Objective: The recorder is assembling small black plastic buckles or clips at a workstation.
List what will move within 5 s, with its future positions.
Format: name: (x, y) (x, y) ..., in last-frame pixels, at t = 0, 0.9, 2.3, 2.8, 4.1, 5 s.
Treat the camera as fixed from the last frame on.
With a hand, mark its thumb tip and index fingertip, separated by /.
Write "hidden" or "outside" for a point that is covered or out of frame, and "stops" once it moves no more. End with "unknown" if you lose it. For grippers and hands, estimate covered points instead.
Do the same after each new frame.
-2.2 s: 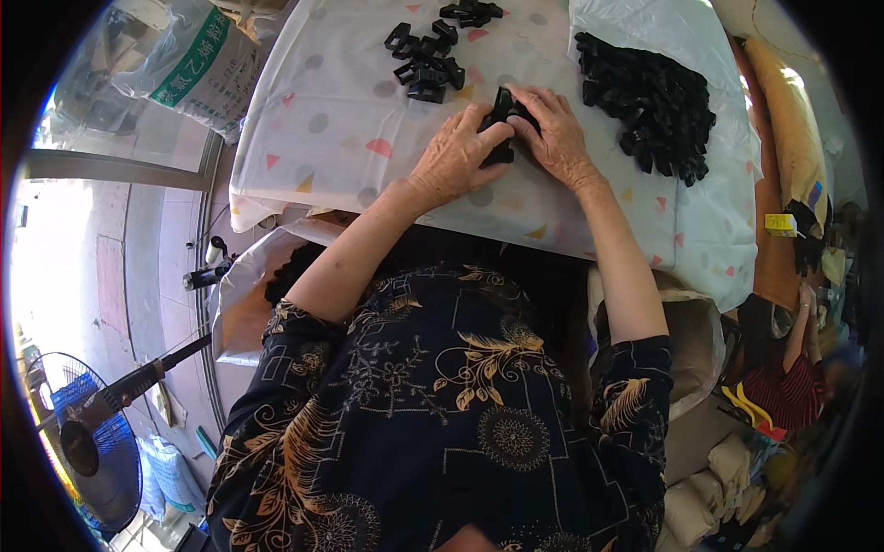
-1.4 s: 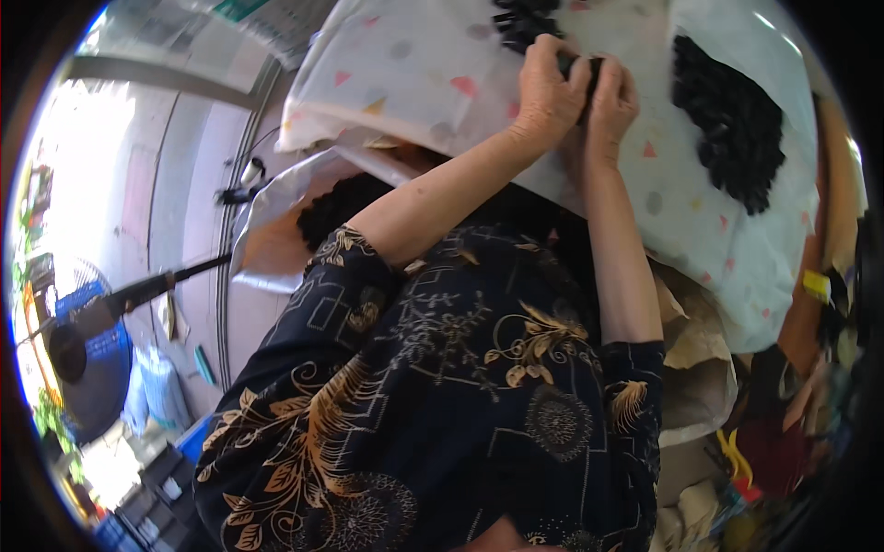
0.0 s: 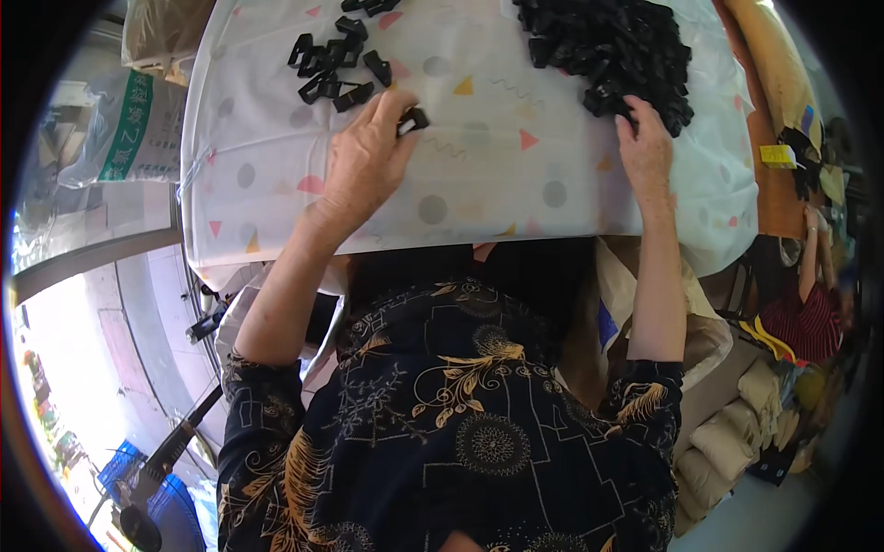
black plastic buckle frame: (410, 121) (433, 150) (471, 169) stops
black plastic buckle frame: (354, 97) (354, 97) (393, 111) (438, 104) (438, 117) (467, 128)
black plastic buckle frame: hidden hidden (405, 97) (453, 92) (463, 95) (463, 95)
left hand: (414, 135)/(411, 109) (441, 171)/(438, 139) (381, 108)/(376, 89) (428, 102)/(439, 87) (423, 125)/(420, 105) (444, 143)/(446, 107)
right hand: (621, 115)/(629, 94) (490, 153)/(477, 126) (585, 100)/(594, 78) (481, 109)/(473, 60) (559, 104)/(573, 90) (596, 139)/(579, 111)

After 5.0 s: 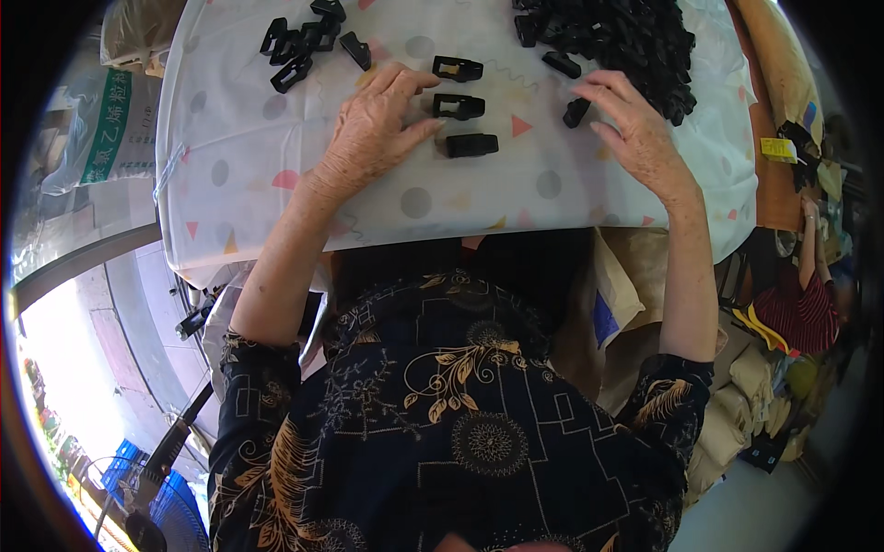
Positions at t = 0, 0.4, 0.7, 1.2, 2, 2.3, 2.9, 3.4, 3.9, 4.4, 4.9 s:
black plastic buckle frame: (459, 106) (481, 114) (484, 116) (475, 117) (468, 115) (467, 114) (486, 123) stops
black plastic buckle insert: (576, 110) (557, 108) (553, 98) (504, 119) (491, 113) hidden hidden hidden hidden hidden hidden
black plastic buckle insert: (561, 63) (561, 63) (561, 63) (561, 63) (561, 63) (561, 63) (565, 65) (543, 60) (496, 66) (483, 69) hidden
left hand: (434, 123)/(436, 84) (455, 128)/(458, 99) (459, 128)/(460, 98) (466, 131)/(465, 103) (467, 131)/(467, 102) (466, 131)/(467, 105) (453, 79)/(444, 49) (464, 77)/(459, 50) (464, 89)/(462, 58) (461, 92)/(459, 63) (461, 87)/(458, 54)
right hand: (598, 120)/(580, 90) (565, 114)/(561, 86) (562, 109)/(557, 88) (508, 134)/(499, 106) (507, 123)/(496, 99) (503, 130)/(488, 105) (570, 75)/(572, 47) (540, 65)/(541, 47) (486, 76)/(494, 60) (491, 84)/(484, 59) (479, 113)/(472, 65)

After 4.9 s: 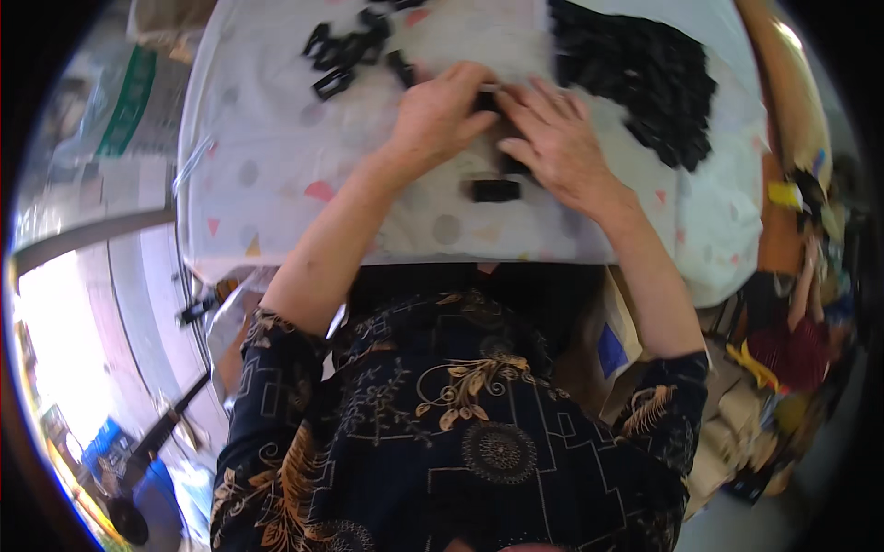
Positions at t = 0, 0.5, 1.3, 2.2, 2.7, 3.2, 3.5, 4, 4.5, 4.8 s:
black plastic buckle frame: (493, 190) (493, 190) (493, 190) (493, 190) (493, 190) (387, 245) (334, 275) hidden hidden hidden
black plastic buckle frame: (401, 68) (431, 64) (508, 84) (505, 84) (500, 80) (496, 94) (381, 189) hidden hidden hidden
black plastic buckle insert: hidden (616, 111) (572, 112) (525, 86) hidden hidden hidden hidden hidden hidden
black plastic buckle frame: hidden hidden (321, 87) (321, 87) (321, 87) (321, 87) (321, 87) (321, 87) (327, 95) (389, 114)
black plastic buckle frame: hidden hidden hidden hidden hidden hidden hidden (360, 47) (360, 47) (417, 69)
left hand: (489, 113)/(489, 80) (414, 55)/(426, 49) (496, 95)/(496, 70) (506, 99)/(505, 75) (494, 86)/(491, 59) (521, 153)/(516, 130) (369, 249)/(353, 224) (286, 276)/(270, 262) (337, 50)/(325, 31) (392, 87)/(385, 65)
right hand: (503, 140)/(502, 93) (620, 126)/(626, 106) (572, 119)/(575, 103) (529, 93)/(525, 76) (525, 88)/(514, 68) (506, 100)/(492, 77) (400, 192)/(378, 173) (337, 258)/(317, 244) (574, 90)/(579, 66) (560, 81)/(559, 60)

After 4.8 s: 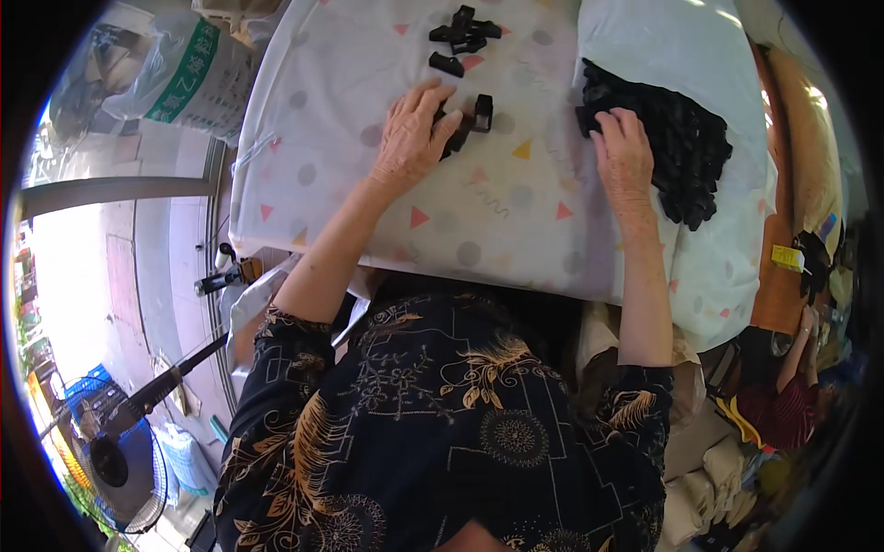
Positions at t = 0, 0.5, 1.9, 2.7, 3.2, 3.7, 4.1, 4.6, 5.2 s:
black plastic buckle frame: (450, 144) (447, 161) (504, 191) (508, 221) stops
black plastic buckle frame: (464, 124) (458, 126) (458, 126) (475, 130) (516, 139) (538, 143) (537, 143) (499, 179) (515, 187)
black plastic buckle frame: (482, 113) (491, 107) (491, 107) (491, 107) (491, 107) (491, 107) (491, 107) (491, 107) (528, 135)
black plastic buckle insert: (588, 120) (551, 185) (515, 192) hidden hidden hidden hidden hidden hidden
black plastic buckle insert: hidden hidden hidden (592, 147) (587, 164) (559, 148) (548, 146) hidden hidden
left hand: (453, 115)/(449, 93) (443, 181)/(442, 158) (488, 202)/(486, 176) (463, 141)/(467, 121) (498, 130)/(527, 121) (527, 146)/(539, 125) (527, 152)/(537, 130) (488, 187)/(497, 164) (520, 145)/(528, 119)
right hand: (598, 133)/(600, 113) (559, 197)/(563, 181) (520, 204)/(517, 177) (593, 159)/(599, 144) (589, 172)/(594, 154) (565, 154)/(563, 140) (558, 157)/(551, 137) (533, 195)/(514, 169) (582, 117)/(578, 99)

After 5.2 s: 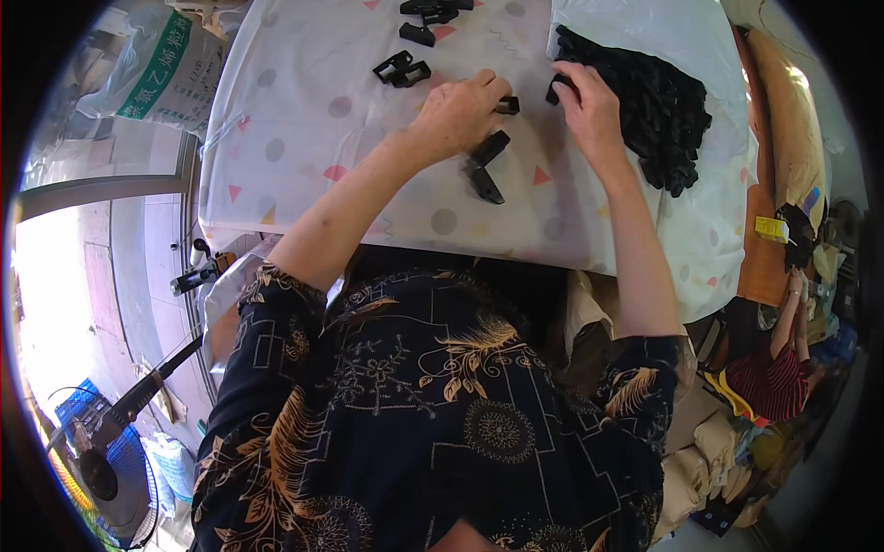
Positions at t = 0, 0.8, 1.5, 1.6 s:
black plastic buckle frame: (504, 105) (519, 121) (512, 121) (505, 121)
black plastic buckle insert: (558, 88) (555, 118) hidden hidden
left hand: (496, 119)/(503, 93) (496, 124)/(508, 103) (509, 130)/(516, 109) (494, 135)/(501, 114)
right hand: (558, 90)/(554, 72) (555, 127)/(557, 106) (541, 156)/(537, 123) (524, 160)/(518, 128)

